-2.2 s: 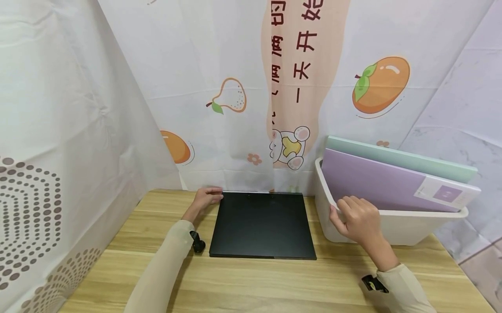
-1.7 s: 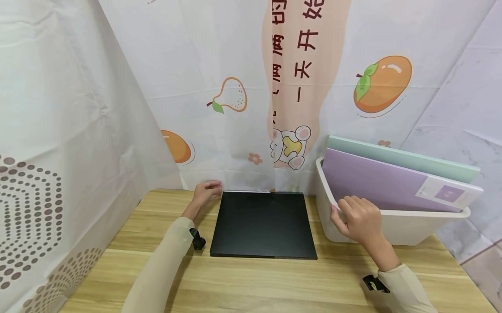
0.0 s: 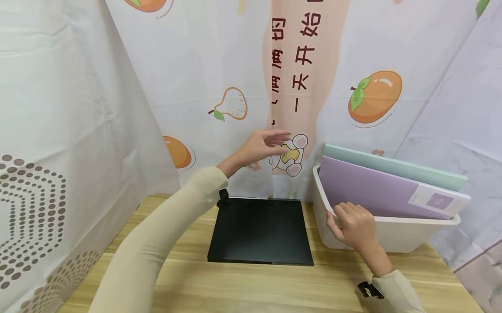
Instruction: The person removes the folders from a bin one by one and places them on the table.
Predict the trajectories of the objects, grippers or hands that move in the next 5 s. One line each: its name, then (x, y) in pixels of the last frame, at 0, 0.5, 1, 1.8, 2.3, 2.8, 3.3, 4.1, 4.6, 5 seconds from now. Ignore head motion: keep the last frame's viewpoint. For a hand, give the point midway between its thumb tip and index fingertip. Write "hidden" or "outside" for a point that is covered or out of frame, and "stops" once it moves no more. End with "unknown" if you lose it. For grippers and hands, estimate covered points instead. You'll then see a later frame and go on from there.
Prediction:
purple folder: (383, 200) (383, 200) (383, 200) (383, 200) (381, 199) (382, 200) (383, 200) (384, 199) (385, 196) (390, 190)
left hand: (288, 142) (305, 152) (319, 154) (328, 160) (329, 164) (330, 167) (331, 168) (334, 167) (335, 166) (337, 161)

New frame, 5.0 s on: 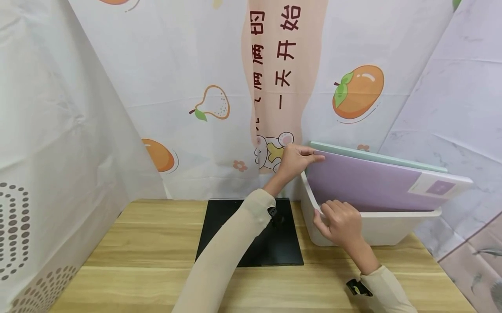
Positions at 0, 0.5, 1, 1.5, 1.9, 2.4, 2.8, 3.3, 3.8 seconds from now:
purple folder: (376, 187) (384, 177) (392, 160) (385, 147) (375, 160) (338, 156) (298, 153) (260, 158) (232, 162)
left hand: (323, 158) (321, 145) (311, 125) (300, 114) (303, 116) (269, 115) (230, 120) (186, 134) (156, 144)

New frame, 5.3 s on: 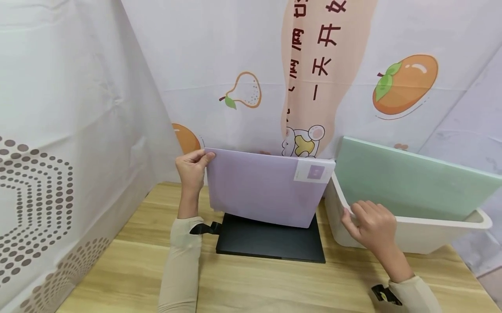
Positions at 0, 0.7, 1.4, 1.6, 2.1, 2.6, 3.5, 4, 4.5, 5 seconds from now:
purple folder: (267, 187) (273, 186) (272, 188) (272, 189) (270, 187) (271, 188) (257, 192) (258, 199) (256, 202) (255, 204)
left hand: (209, 151) (220, 150) (218, 159) (217, 157) (217, 154) (217, 154) (200, 150) (206, 154) (205, 155) (205, 158)

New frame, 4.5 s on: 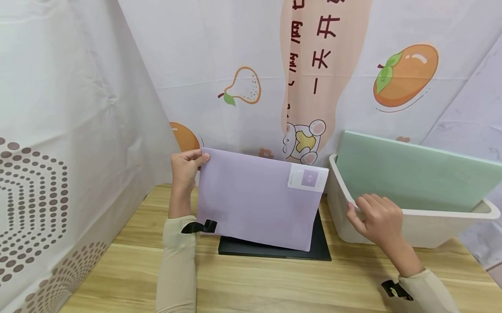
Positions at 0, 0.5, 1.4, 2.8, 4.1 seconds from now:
purple folder: (259, 200) (258, 202) (248, 204) (250, 211) (261, 215)
left hand: (205, 153) (204, 157) (196, 163) (203, 167) (213, 173)

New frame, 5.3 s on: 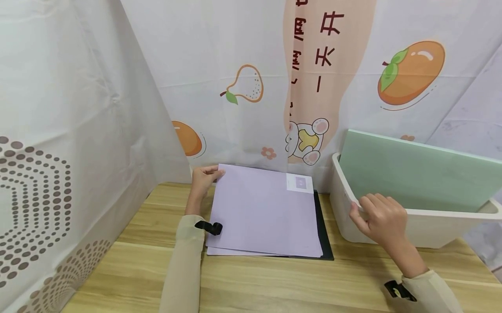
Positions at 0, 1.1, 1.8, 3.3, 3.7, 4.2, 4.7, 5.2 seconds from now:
purple folder: (267, 210) (272, 214) (274, 215) stops
left hand: (220, 169) (227, 172) (228, 175) (227, 181) stops

